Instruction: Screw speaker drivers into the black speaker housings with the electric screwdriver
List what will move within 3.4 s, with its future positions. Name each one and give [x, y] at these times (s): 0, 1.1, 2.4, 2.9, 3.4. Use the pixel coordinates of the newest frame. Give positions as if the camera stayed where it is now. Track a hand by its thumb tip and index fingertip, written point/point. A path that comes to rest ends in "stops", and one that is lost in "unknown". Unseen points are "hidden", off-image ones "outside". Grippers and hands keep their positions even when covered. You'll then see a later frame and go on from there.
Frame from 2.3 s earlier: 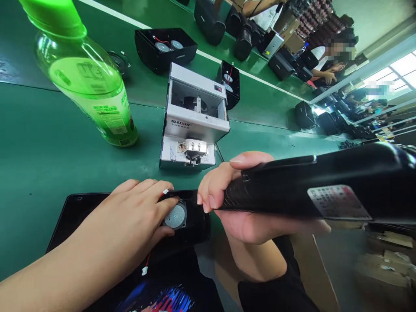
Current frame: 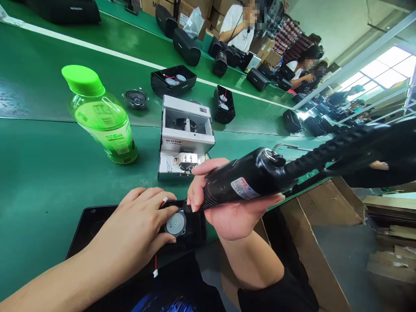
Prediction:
black electric screwdriver: [237, 180] [245, 200] [263, 109] [330, 193] [329, 246]
left hand: [168, 233]/[176, 215] [164, 232]/[172, 221] [169, 232]/[180, 212] [161, 224]/[173, 213] [184, 231]/[186, 238]
right hand: [316, 201]/[196, 174] [283, 235]/[195, 199] [354, 89]/[224, 104] unknown

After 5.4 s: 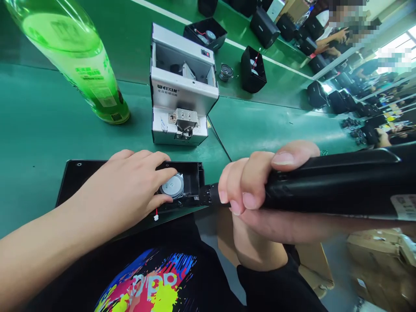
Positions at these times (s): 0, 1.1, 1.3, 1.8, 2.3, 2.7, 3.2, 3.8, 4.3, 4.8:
black electric screwdriver: [315, 185] hidden hidden [253, 268] hidden hidden hidden hidden [190, 81] [171, 98]
left hand: [165, 194]/[171, 180] [165, 195]/[169, 183] [165, 196]/[170, 182] [165, 195]/[171, 181] [165, 195]/[171, 181] [173, 196]/[174, 181] [173, 227]/[165, 190] [168, 230]/[163, 194] [168, 220]/[163, 194] [168, 216]/[163, 194]

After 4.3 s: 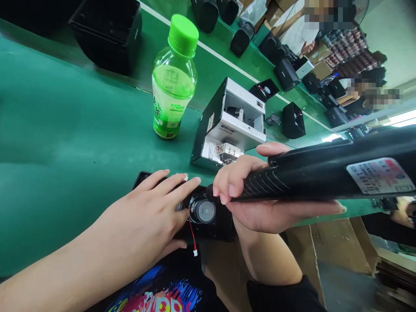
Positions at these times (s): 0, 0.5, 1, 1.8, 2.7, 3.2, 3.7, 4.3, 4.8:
black electric screwdriver: [315, 173] [306, 186] [296, 181] [285, 174] [397, 104] hidden [274, 249] hidden hidden
left hand: [184, 242]/[189, 215] [187, 238]/[188, 214] [161, 224]/[170, 199] [162, 222]/[169, 200] [159, 221]/[167, 200] [162, 222]/[170, 202] [163, 225]/[171, 203] [165, 228]/[170, 204] [167, 229]/[172, 202]

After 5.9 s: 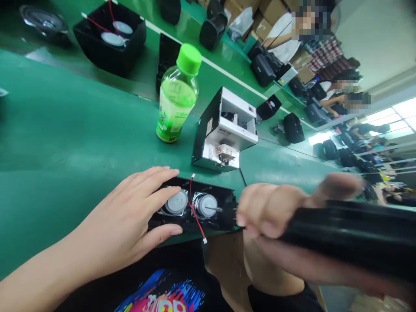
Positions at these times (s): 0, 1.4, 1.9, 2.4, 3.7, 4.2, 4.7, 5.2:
black electric screwdriver: [328, 234] [302, 150] [282, 148] [276, 163] [368, 207] [281, 228] [265, 258] [287, 296]
left hand: [175, 219]/[181, 192] [170, 205]/[181, 194] [170, 204]/[181, 194] [166, 206]/[180, 193] [166, 208]/[176, 192] [165, 211]/[176, 197] [171, 212]/[178, 198] [162, 228]/[153, 162]
right hand: [401, 237]/[349, 174] [343, 156]/[249, 141] [319, 150]/[234, 141] [277, 198]/[211, 159] unknown

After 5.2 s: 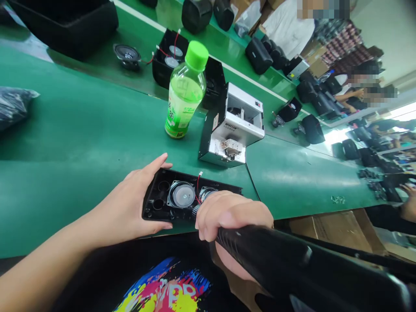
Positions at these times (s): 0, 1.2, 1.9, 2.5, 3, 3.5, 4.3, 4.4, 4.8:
black electric screwdriver: [286, 264] hidden [222, 129] [221, 133] [319, 129] [355, 108] hidden hidden [186, 223]
left hand: [171, 220]/[163, 156] [173, 223]/[169, 162] [177, 223]/[172, 161] [178, 222]/[171, 163] [167, 214]/[164, 163] [163, 212]/[162, 162] [177, 222]/[174, 163] [178, 224]/[176, 162] [180, 223]/[177, 162]

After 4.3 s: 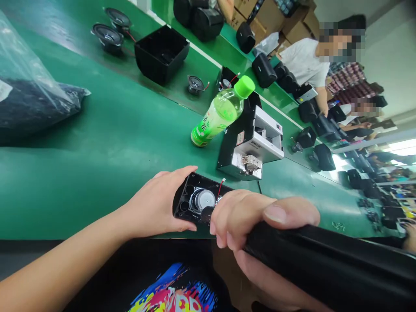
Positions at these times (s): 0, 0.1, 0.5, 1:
black electric screwdriver: hidden [291, 241] [270, 231] [281, 268]
right hand: [303, 230]/[270, 224] [308, 224]/[261, 213] [302, 228]/[252, 204] [247, 239]/[227, 234]

